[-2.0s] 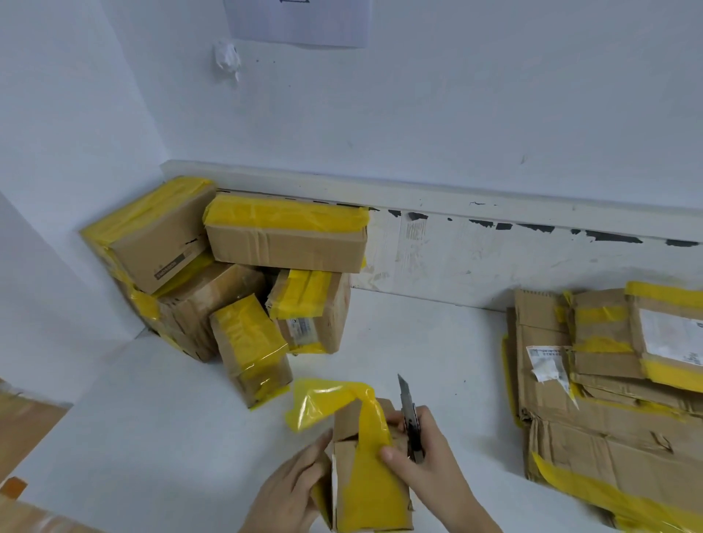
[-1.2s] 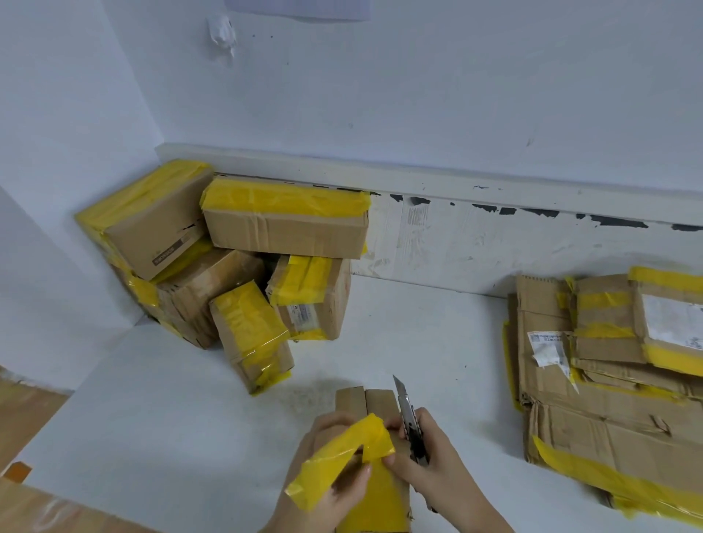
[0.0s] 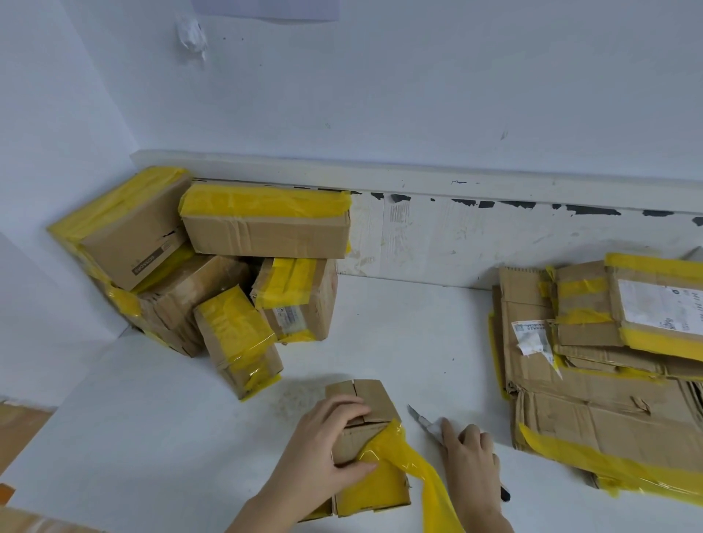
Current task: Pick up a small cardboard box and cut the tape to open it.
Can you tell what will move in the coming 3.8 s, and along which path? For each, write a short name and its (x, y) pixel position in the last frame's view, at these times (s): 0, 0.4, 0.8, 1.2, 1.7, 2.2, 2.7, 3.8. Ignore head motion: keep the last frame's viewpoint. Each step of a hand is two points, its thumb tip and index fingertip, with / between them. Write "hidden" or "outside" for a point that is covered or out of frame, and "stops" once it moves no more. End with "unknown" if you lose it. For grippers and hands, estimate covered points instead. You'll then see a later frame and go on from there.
small cardboard box with yellow tape: (365, 448) (364, 445) (364, 452) (364, 459) (368, 454) (350, 451) (334, 441) (345, 389)
utility knife: (439, 436) (434, 432) (440, 449) (452, 478) stops
left hand: (382, 465)/(381, 411) (389, 472)/(377, 407) outside/(390, 412) (362, 454)/(368, 417) (350, 447)/(341, 401) (300, 421)/(307, 403) (339, 429)/(327, 419) (301, 385)/(335, 391)
right hand: (438, 491)/(443, 454) (428, 458)/(445, 462) (351, 384)/(367, 367) (353, 414)/(360, 414) (408, 413)/(384, 382) (344, 452)/(368, 419) (325, 405)/(341, 386) (405, 354)/(400, 318)

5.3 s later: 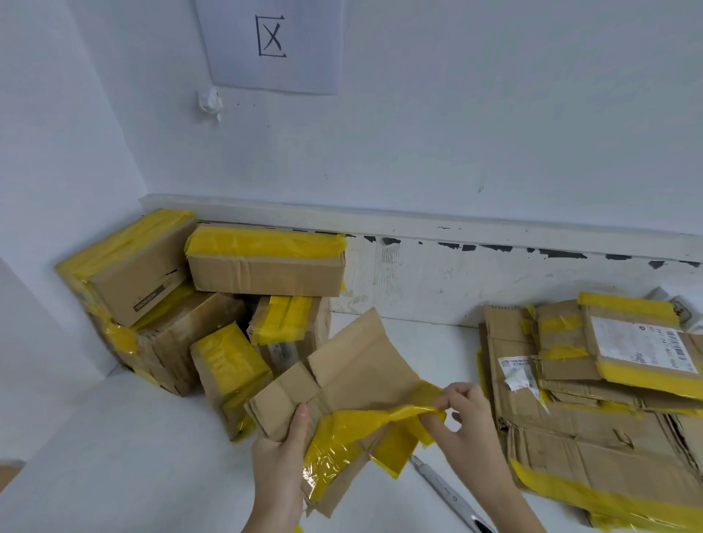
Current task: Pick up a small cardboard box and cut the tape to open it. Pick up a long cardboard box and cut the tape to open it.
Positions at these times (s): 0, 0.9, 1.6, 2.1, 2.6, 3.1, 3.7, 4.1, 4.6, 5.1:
small cardboard box with yellow tape: (346, 407) (604, 367) (594, 352) (583, 355) (587, 347) (601, 333) stops
long cardboard box with yellow tape: (266, 260) (266, 260) (266, 260) (266, 260) (266, 260) (266, 260) (291, 275) (324, 290) (317, 458) (303, 475)
left hand: (305, 403)/(300, 401) (527, 372)/(556, 356) (537, 340)/(576, 345) (572, 366)/(554, 352) (517, 331)/(510, 302) (251, 331)/(254, 314) (206, 231)/(189, 230) (246, 257)/(237, 258) (245, 439)/(220, 427) (231, 491)/(189, 448)
right hand: (418, 417)/(425, 422) (664, 388)/(640, 378) (656, 354)/(634, 345) (611, 343)/(613, 325) (619, 381)/(607, 338) (385, 295)/(385, 277) (333, 257)/(340, 258) (404, 261)/(404, 263) (417, 423)/(403, 426) (408, 410)/(405, 401)

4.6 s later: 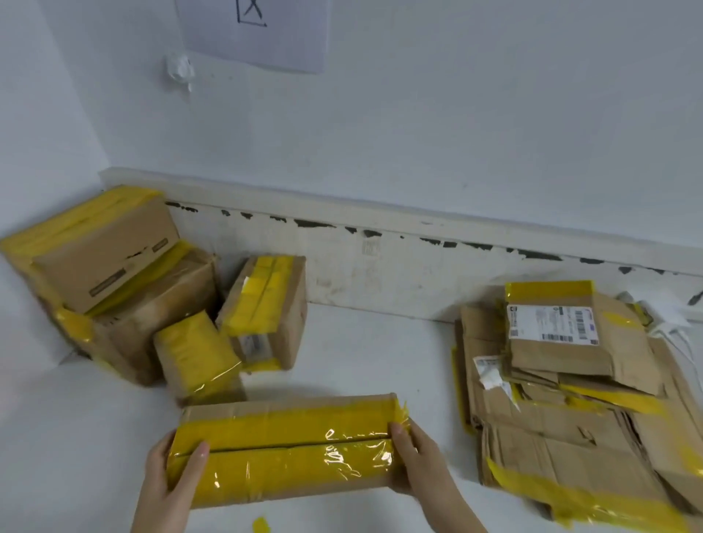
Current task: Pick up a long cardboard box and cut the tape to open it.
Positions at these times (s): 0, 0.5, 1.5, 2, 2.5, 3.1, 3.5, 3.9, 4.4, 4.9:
utility knife: hidden (405, 481) (430, 476) (303, 377) (324, 426) (352, 489) outside outside (486, 528) (434, 453)
long cardboard box with yellow tape: (288, 448) (267, 470) (318, 445) (317, 449) (304, 448) (326, 460) (328, 459) (330, 456) (331, 441) (330, 445)
left hand: (210, 435)/(185, 421) (194, 488)/(151, 443) (318, 461)/(292, 421) (283, 401)/(262, 366) (275, 406)/(267, 381) (276, 417)/(267, 409) (278, 411)/(261, 406) (328, 411)/(333, 390) (331, 410)/(322, 399) (319, 411)/(312, 410)
right hand: (391, 419)/(376, 422) (382, 405)/(380, 395) (451, 502)/(442, 513) (322, 381)/(309, 353) (307, 393)/(290, 362) outside/(339, 490) outside outside outside/(479, 507) (440, 454)/(423, 450)

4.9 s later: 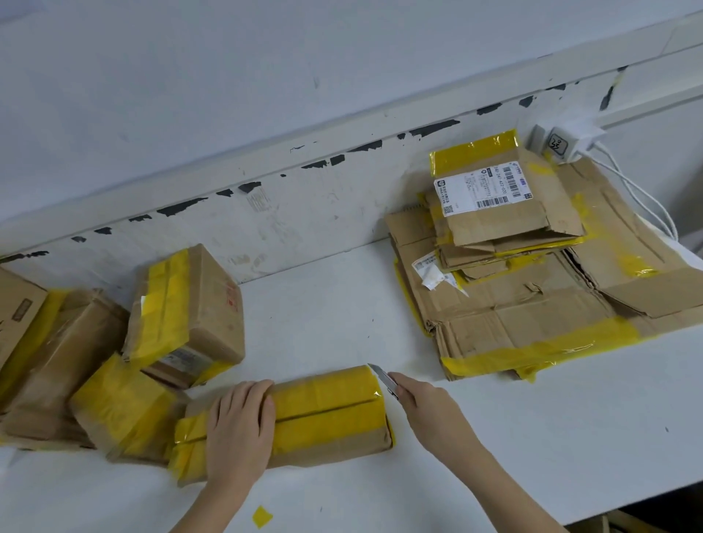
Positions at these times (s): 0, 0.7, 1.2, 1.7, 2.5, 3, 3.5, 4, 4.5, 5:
utility knife: (388, 381) (399, 439) (437, 437) (320, 399) (410, 416) (414, 452) (427, 428) (364, 390) (333, 431) (333, 431)
long cardboard box with yellow tape: (286, 423) (285, 426) (274, 425) (302, 425) (296, 444) (295, 441) (284, 435) (293, 443) (288, 439) (290, 435)
left hand: (266, 395)/(268, 394) (268, 396)/(270, 391) (250, 387)/(255, 398) (295, 423)/(253, 403) (289, 417)/(289, 411) (286, 415)/(279, 417) (258, 402)/(244, 408) (264, 415)/(222, 392) (265, 415)/(226, 392) (258, 414)/(222, 389)
right hand: (396, 377)/(385, 379) (410, 436)/(400, 426) (443, 432)/(416, 426) (326, 394)/(321, 371) (430, 410)/(441, 440) (437, 434)/(451, 474) (434, 430)/(440, 378) (391, 387)/(385, 348) (263, 415)/(312, 387) (300, 408)/(291, 395)

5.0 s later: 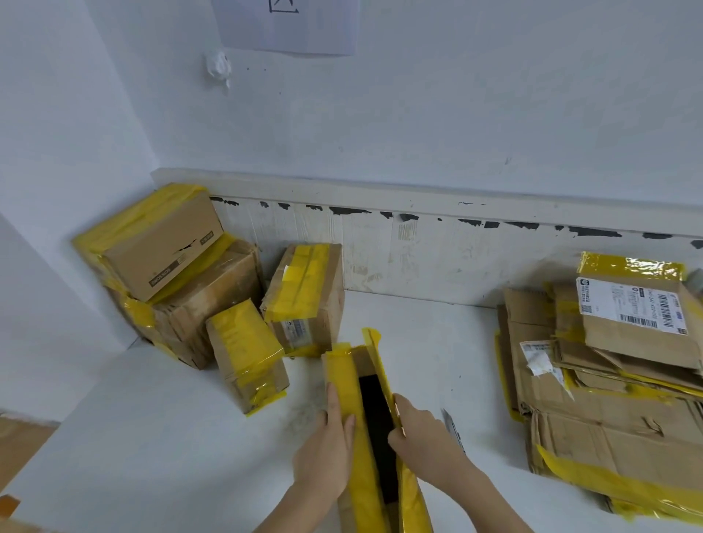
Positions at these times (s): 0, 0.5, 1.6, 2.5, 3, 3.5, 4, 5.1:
utility knife: (454, 433) (454, 433) (454, 433) (454, 433) (454, 433) (462, 453) (394, 354) (459, 496)
long cardboard box with yellow tape: (373, 440) (385, 445) (374, 450) (374, 459) (366, 459) (371, 448) (398, 441) (402, 460)
left hand: (352, 406)/(329, 369) (384, 430)/(331, 372) (345, 447)/(338, 438) (320, 511)/(339, 496) (333, 387)/(319, 346) (333, 386)/(317, 350) (336, 382)/(327, 365) (337, 382)/(332, 367)
right hand: (392, 420)/(384, 404) (409, 415)/(414, 379) (395, 432)/(402, 437) (443, 481)/(406, 458) (394, 449)/(373, 430) (456, 465)/(472, 474) (424, 383)/(405, 334) (464, 511)/(452, 502)

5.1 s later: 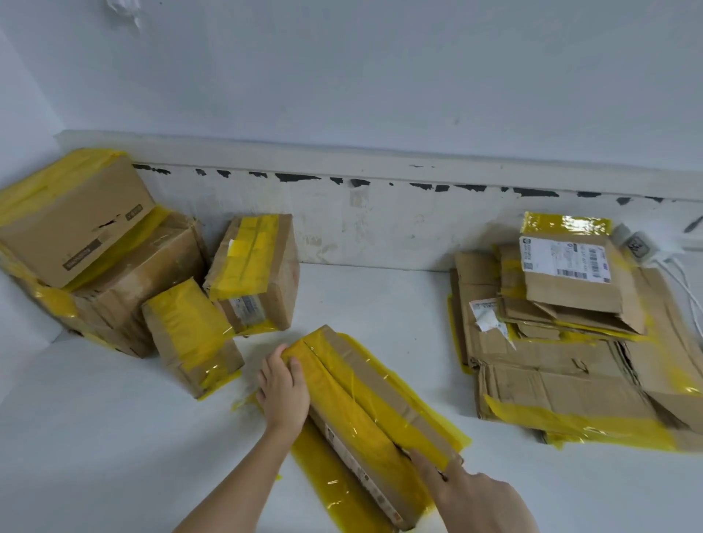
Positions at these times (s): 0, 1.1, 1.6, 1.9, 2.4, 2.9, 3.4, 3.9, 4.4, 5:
utility knife: (406, 453) (508, 426) (481, 393) (484, 411) (529, 451) (402, 365) (369, 335) (480, 413) (459, 407) (480, 464)
long cardboard box with yellow tape: (360, 423) (351, 417) (352, 417) (351, 418) (348, 414) (353, 423) (367, 431) (322, 424) stops
left hand: (292, 356)/(287, 342) (336, 380)/(320, 381) (339, 376)/(337, 370) (339, 375)/(337, 368) (337, 374)/(333, 372) (327, 394)/(311, 378) (366, 409)/(360, 408) (337, 396)/(323, 382) (332, 391)/(321, 379) (332, 394)/(319, 387)
right hand: (417, 463)/(406, 456) (479, 432)/(471, 397) (473, 399)/(460, 372) (477, 420)/(464, 390) (513, 466)/(493, 434) (364, 386)/(384, 389) (366, 342)/(372, 362) (473, 423)/(457, 405) (452, 417)/(462, 442) (467, 478)/(470, 507)

